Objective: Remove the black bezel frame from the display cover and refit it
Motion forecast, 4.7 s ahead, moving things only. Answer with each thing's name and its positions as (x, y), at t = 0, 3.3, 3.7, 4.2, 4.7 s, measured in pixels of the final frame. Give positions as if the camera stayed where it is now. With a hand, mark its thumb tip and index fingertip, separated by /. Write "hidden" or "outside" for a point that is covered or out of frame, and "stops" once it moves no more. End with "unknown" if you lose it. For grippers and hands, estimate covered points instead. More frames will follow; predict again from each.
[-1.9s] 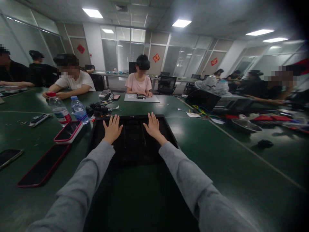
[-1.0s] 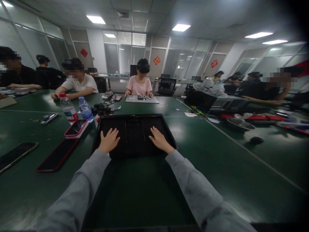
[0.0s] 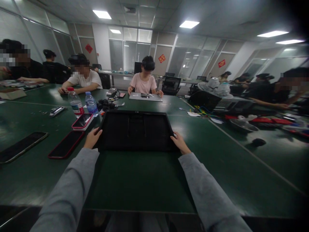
black bezel frame: (136, 131) (149, 124) (126, 146) (143, 126) (136, 126)
black display cover: (136, 131) (227, 135) stops
right hand: (170, 136)/(170, 131) (194, 131)/(204, 123) (177, 128)/(183, 120) (179, 127)/(181, 122) (171, 133)/(171, 129)

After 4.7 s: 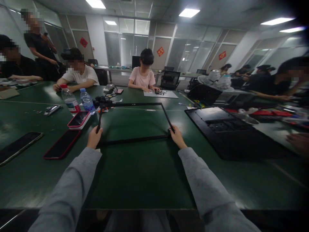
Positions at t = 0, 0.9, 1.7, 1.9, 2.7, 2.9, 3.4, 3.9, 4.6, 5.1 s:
black bezel frame: (134, 122) (134, 127) (134, 127) (134, 127) (139, 113) (139, 113) (136, 112) (136, 111) (135, 123) (135, 126)

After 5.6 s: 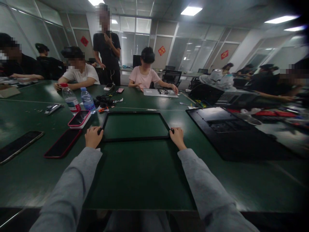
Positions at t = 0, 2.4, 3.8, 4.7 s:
black bezel frame: (136, 126) (137, 104) (138, 119) (137, 119)
black display cover: (230, 130) hidden (138, 120) (137, 120)
left hand: (103, 130)/(102, 127) (111, 130)/(108, 128) (118, 135)/(115, 132) (104, 128)/(101, 125)

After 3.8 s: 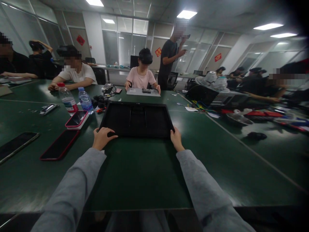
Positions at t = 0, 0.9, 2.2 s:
left hand: (117, 135)/(114, 133) (102, 128)/(100, 125) (103, 128)/(99, 127)

